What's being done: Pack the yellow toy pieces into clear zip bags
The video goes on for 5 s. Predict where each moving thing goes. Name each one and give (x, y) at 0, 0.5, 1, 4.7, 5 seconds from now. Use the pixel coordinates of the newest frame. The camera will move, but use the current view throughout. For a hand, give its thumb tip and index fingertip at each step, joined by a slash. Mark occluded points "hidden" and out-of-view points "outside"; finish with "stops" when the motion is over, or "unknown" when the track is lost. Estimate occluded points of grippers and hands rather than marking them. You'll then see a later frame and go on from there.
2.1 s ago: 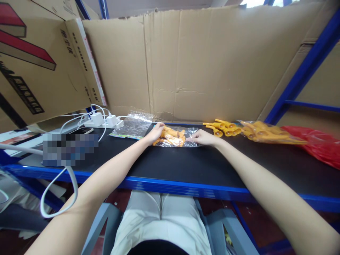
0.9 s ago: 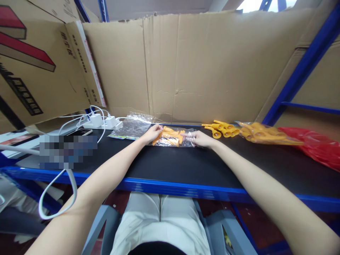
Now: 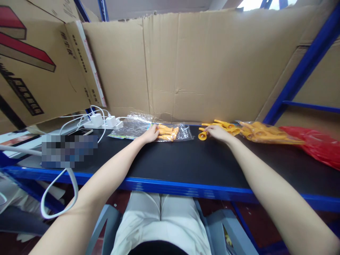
yellow toy horn: (206, 134) (197, 136) (192, 132) hidden hidden
right hand: (208, 130)/(204, 132) (202, 137)/(199, 136) (196, 134)/(196, 133) (188, 127)/(189, 134) (192, 131)/(193, 133)

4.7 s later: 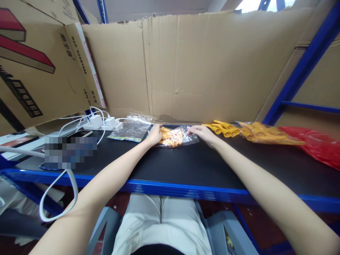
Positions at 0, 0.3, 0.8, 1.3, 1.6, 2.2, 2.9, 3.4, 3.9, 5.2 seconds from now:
clear zip bag with colorful header: (174, 137) (171, 138) (174, 143) (175, 148) (173, 151) (176, 153) (175, 153) (174, 151) (173, 151) (237, 110)
left hand: (161, 132)/(163, 126) (162, 132)/(163, 127) (161, 124)/(162, 128) (162, 130)/(161, 131) (161, 132)/(160, 133) (163, 133)/(162, 131) (160, 135)/(161, 133) (156, 135)/(160, 139) (159, 132)/(162, 135) (153, 125)/(158, 125)
right hand: (187, 128)/(189, 134) (192, 132)/(193, 134) (190, 132)/(194, 139) (189, 136)/(189, 136) (187, 136)/(189, 137) (187, 136)/(189, 135) (190, 137)/(192, 135) (193, 139)/(191, 142) (186, 132)/(191, 134) (255, 112)/(264, 116)

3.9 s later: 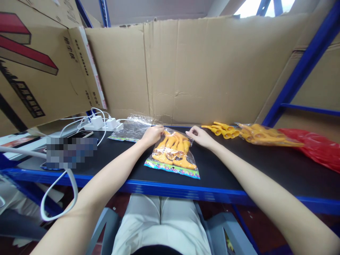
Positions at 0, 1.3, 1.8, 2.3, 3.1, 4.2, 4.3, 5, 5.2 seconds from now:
clear zip bag with colorful header: (173, 152) (237, 111) (256, 120) (274, 128) hidden (263, 128) stops
clear zip bag with colorful header: (132, 129) (132, 129) (132, 129) (132, 129) (132, 129) (145, 127) (148, 127) (159, 131) (156, 130)
left hand: (159, 133)/(162, 137) (153, 126)/(158, 126) (155, 127)/(160, 127) (155, 128)/(160, 127) (158, 136)/(158, 130) (151, 141)/(160, 136) (151, 141)/(161, 136) (155, 137)/(160, 137) (158, 137)/(155, 137)
right hand: (186, 133)/(190, 136) (254, 114)/(264, 118) unknown

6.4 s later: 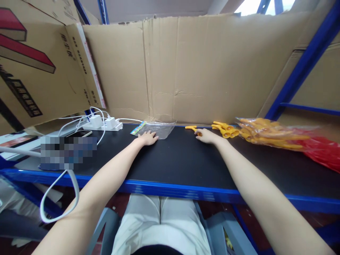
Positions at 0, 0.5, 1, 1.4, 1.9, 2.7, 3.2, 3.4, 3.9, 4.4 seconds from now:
clear zip bag with colorful header: (155, 130) (155, 130) (153, 131) (150, 130) (153, 131) (165, 134) (176, 135) (180, 137) stops
yellow toy horn: (193, 129) (180, 123) (179, 135) (176, 136) (176, 135) (170, 138) (171, 136) (170, 137) (167, 137) (167, 139)
left hand: (159, 136)/(156, 132) (159, 137)/(156, 133) (153, 135)/(152, 135) (163, 135)/(156, 135) (166, 138)/(164, 138) (147, 129)/(144, 125) (152, 134)/(153, 131) (155, 135)/(156, 131) (152, 133)/(155, 129) (158, 135)/(163, 133)
right hand: (197, 137)/(195, 135) (188, 129)/(186, 122) (190, 139)/(184, 135) (185, 140)/(182, 136) (181, 137)/(180, 134) (177, 143)/(179, 141) (176, 140)/(178, 141) (176, 141)/(176, 140) (175, 143)/(174, 139) (178, 144)/(171, 138)

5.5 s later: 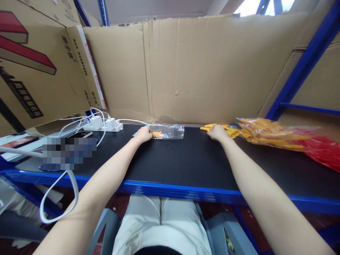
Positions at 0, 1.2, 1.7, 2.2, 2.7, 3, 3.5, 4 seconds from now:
clear zip bag with colorful header: (162, 132) (163, 133) (172, 136) (179, 140) stops
yellow toy horn: (155, 134) (156, 135) (161, 137) (168, 141) (167, 139) (168, 138) (167, 138) (165, 141)
yellow toy horn: hidden (188, 127) (178, 132) (176, 135) (174, 133) (173, 132) (173, 132) (170, 133)
left hand: (150, 135)/(152, 134) (151, 135)/(154, 135) (154, 136)/(159, 136) (160, 138)/(167, 139) (157, 136)/(163, 133) (158, 137)/(163, 136) (160, 134)/(165, 132) (160, 133)/(162, 135)

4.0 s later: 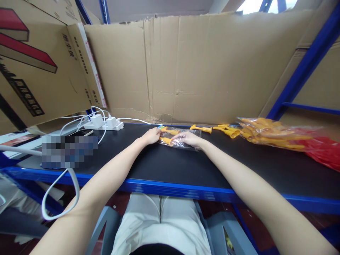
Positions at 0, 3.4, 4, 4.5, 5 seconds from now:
clear zip bag with colorful header: (177, 138) (162, 134) (168, 137) stops
yellow toy horn: (166, 140) (153, 139) (159, 142) stops
yellow toy horn: (171, 132) (157, 130) (162, 132) stops
yellow toy horn: (202, 129) (193, 129) (182, 132) stops
left hand: (160, 133)/(162, 134) (154, 130)/(154, 129) (160, 132)/(160, 130) (162, 133)/(164, 132) (163, 134)/(164, 133)
right hand: (175, 141)/(171, 140) (197, 131)/(198, 132) (185, 133)/(187, 135) (183, 134)/(186, 137) (184, 136)/(185, 137)

